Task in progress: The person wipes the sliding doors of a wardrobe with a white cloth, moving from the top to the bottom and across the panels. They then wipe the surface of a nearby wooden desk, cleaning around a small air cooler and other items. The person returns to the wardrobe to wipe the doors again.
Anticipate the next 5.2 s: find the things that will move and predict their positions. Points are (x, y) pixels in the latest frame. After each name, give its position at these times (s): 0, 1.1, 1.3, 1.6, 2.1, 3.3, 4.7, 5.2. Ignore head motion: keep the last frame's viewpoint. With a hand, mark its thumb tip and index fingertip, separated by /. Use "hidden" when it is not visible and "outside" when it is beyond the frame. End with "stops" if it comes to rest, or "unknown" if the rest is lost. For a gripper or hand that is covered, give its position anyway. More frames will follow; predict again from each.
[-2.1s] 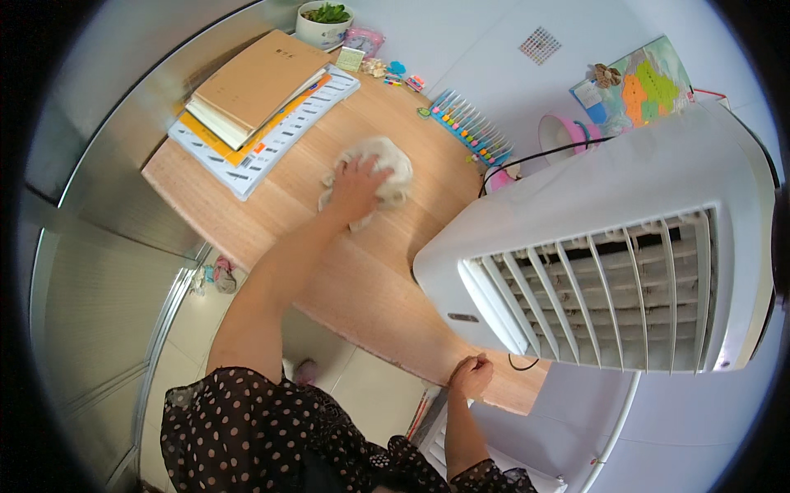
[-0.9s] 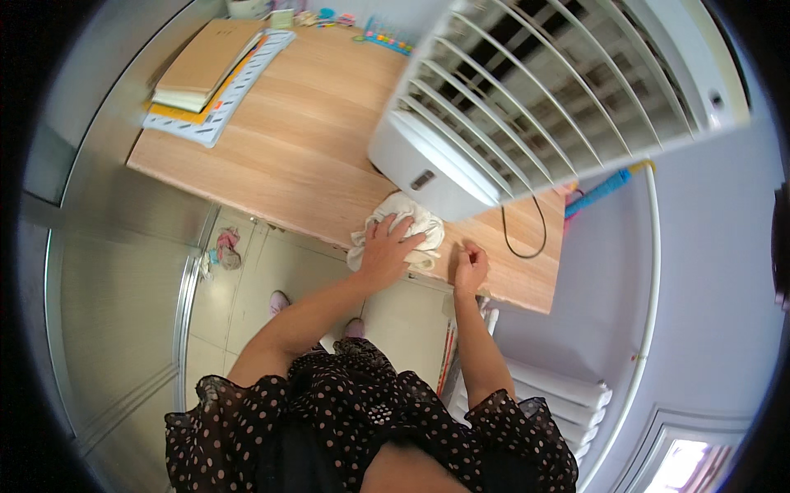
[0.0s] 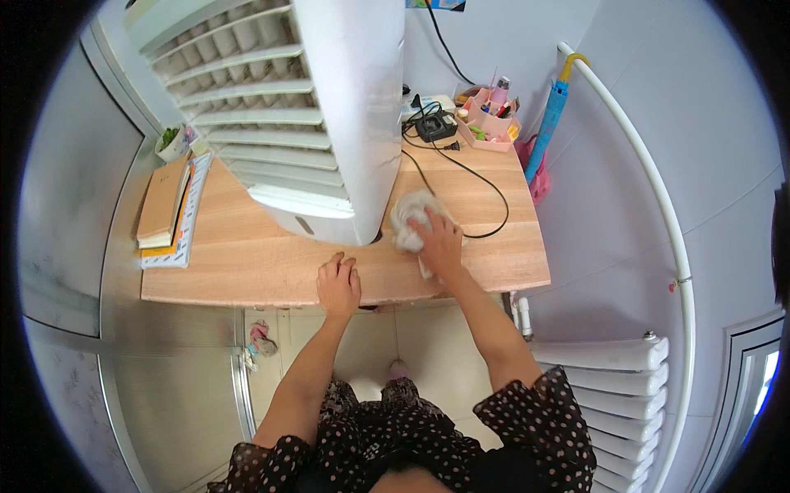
white cloth: (417, 219) (509, 261) (518, 264) (427, 277) (324, 301) (260, 308) (175, 294) (220, 297)
left hand: (354, 271)/(353, 260) (345, 273)/(346, 260) (346, 272)/(347, 260) (348, 274)/(350, 260) (317, 326)/(315, 317) (264, 310)/(254, 306) (194, 291)/(179, 277) (239, 306)/(222, 284)
right hand: (425, 242)/(413, 221) (504, 288)/(507, 262) (498, 295)/(505, 264) (440, 309)/(427, 286) (343, 323)/(325, 306) (257, 276)/(249, 257) stops

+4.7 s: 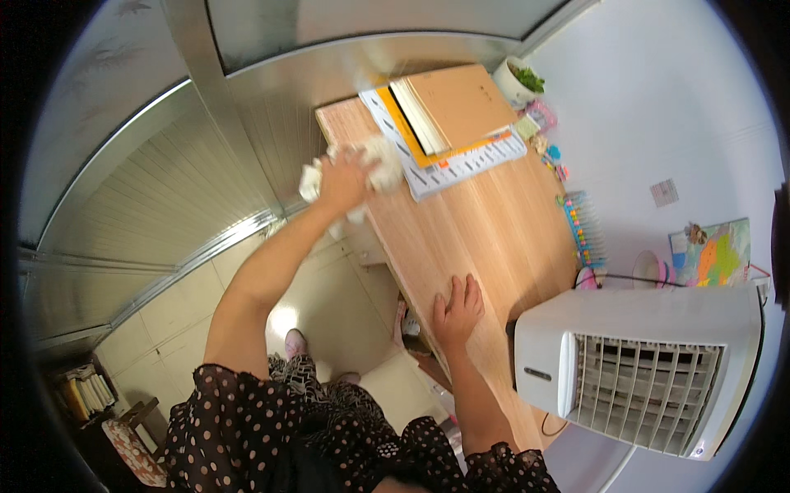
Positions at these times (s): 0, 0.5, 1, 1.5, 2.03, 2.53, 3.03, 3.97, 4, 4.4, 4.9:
white cloth: (358, 170) (402, 263) (400, 263) (234, 275) (104, 270) (120, 7) hidden (198, 149) (198, 153) (139, 167) hidden
left hand: (378, 202)/(385, 170) (404, 292)/(425, 269) (404, 293)/(424, 267) (236, 277)/(230, 266) (113, 281)/(103, 271) unknown
right hand: (440, 296)/(457, 277) (440, 297)/(456, 277) (441, 298)/(457, 277) (451, 291)/(465, 273) (449, 288)/(464, 270) (451, 298)/(467, 278) (443, 291)/(462, 275) (422, 276)/(445, 257) (403, 267)/(429, 244) (137, 215)/(143, 152) unknown

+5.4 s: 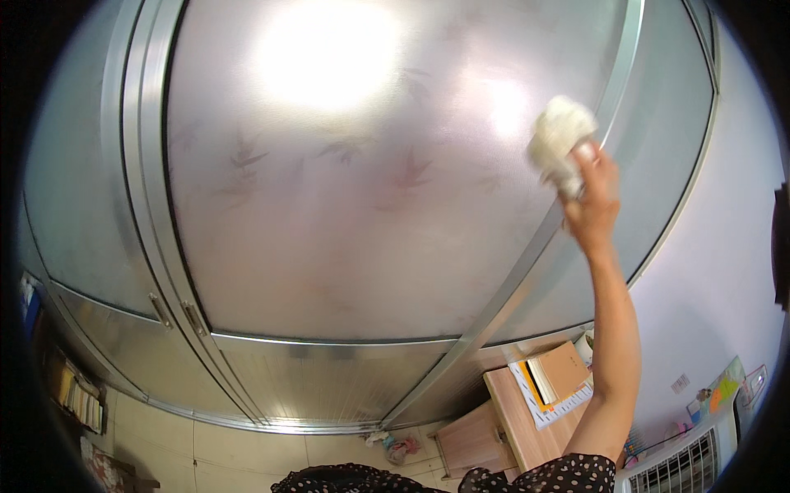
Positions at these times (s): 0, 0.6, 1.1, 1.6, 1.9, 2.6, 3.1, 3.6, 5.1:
white cloth: (562, 142) (451, 114) (252, 195) (185, 100) (182, 53) (177, 55) (186, 54) (186, 47) (118, 384)
left hand: outside/(273, 487) outside outside outside outside outside outside outside (138, 394)/(135, 382)
right hand: (561, 186)/(570, 158) (467, 149)/(465, 136) (278, 194)/(275, 192) (211, 108)/(190, 114) (206, 75)/(185, 69) (198, 70)/(176, 62) (206, 72)/(182, 56) (205, 65)/(184, 51) (118, 238)/(97, 216)

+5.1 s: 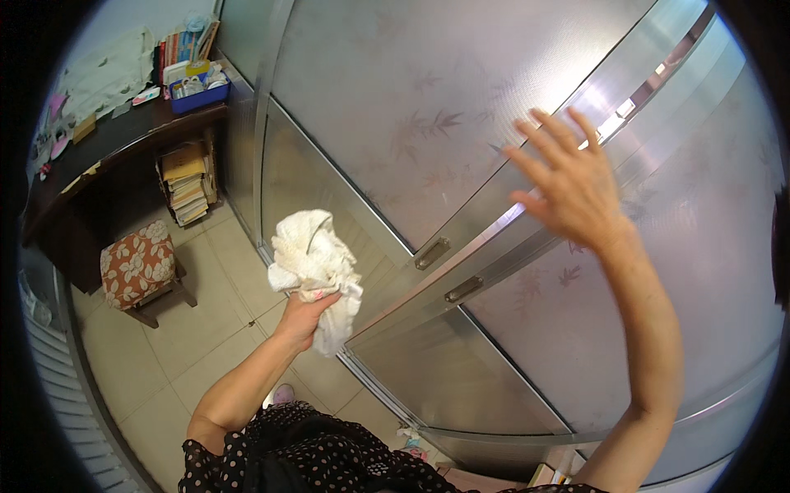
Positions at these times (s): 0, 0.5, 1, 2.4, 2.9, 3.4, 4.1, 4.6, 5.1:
white cloth: (316, 265) (326, 258) (377, 201) (468, 107) (617, 25) (309, 69) (377, 270) (395, 231) (395, 251)
left hand: (338, 295)/(337, 277) (337, 279)/(333, 263) (398, 228)/(376, 202) (458, 121)/(462, 88) (592, 14)/(627, 9) (315, 75)/(303, 60) (384, 266)/(371, 256) (393, 262)/(391, 243) (393, 270)/(394, 258)
right hand: (514, 200)/(509, 158) (554, 165)/(550, 132) (556, 163)/(548, 133) (561, 166)/(554, 136) (555, 165)/(555, 139) (568, 163)/(553, 133) (578, 159)/(562, 135) stops

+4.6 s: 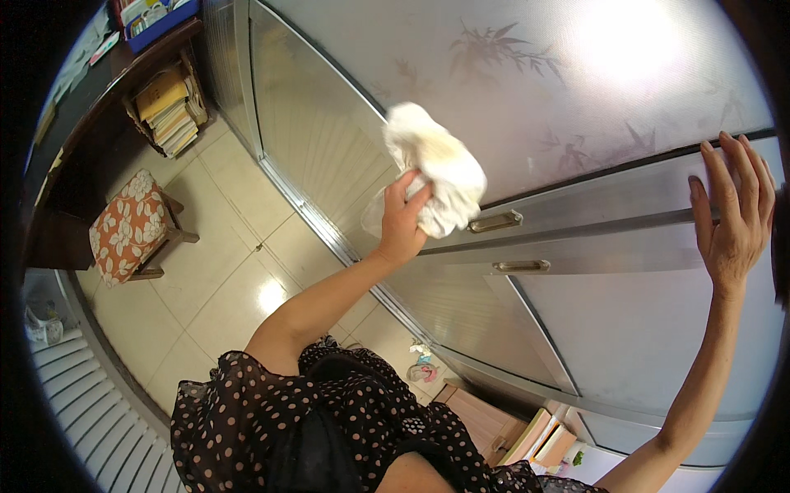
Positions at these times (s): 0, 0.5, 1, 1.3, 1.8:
white cloth: (433, 170) (431, 192) (427, 190) (367, 138) (385, 198)
left hand: (430, 209)/(429, 187) (428, 217)/(430, 203) (422, 212)/(422, 195) (376, 153)/(364, 130) (386, 204)/(367, 179)

